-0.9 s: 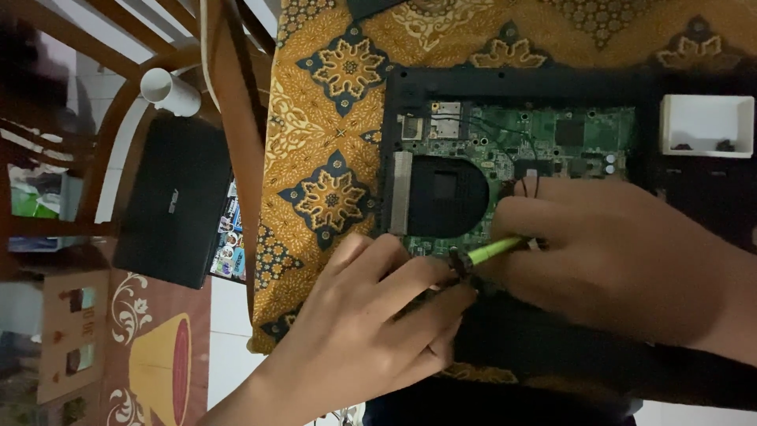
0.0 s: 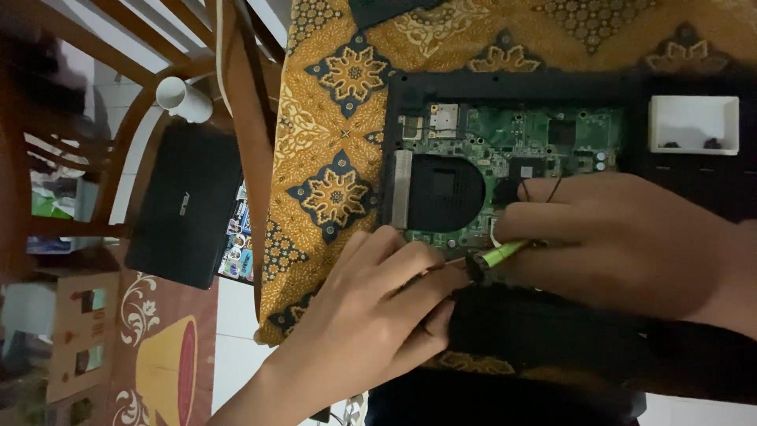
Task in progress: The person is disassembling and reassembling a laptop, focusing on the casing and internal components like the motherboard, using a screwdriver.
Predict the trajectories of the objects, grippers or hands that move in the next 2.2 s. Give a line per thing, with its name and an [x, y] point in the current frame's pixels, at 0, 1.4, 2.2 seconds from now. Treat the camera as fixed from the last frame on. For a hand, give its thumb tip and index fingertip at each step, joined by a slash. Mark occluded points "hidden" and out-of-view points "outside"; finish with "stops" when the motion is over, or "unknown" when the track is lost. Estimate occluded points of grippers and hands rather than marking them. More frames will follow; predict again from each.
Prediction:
green-handled screwdriver: [498, 254] [467, 249] [484, 260]
left hand: [448, 300]/[464, 283] [450, 306]/[469, 286] [434, 316]/[465, 288]
right hand: [511, 274]/[505, 272] [490, 259]/[489, 260] [496, 271]/[499, 274]

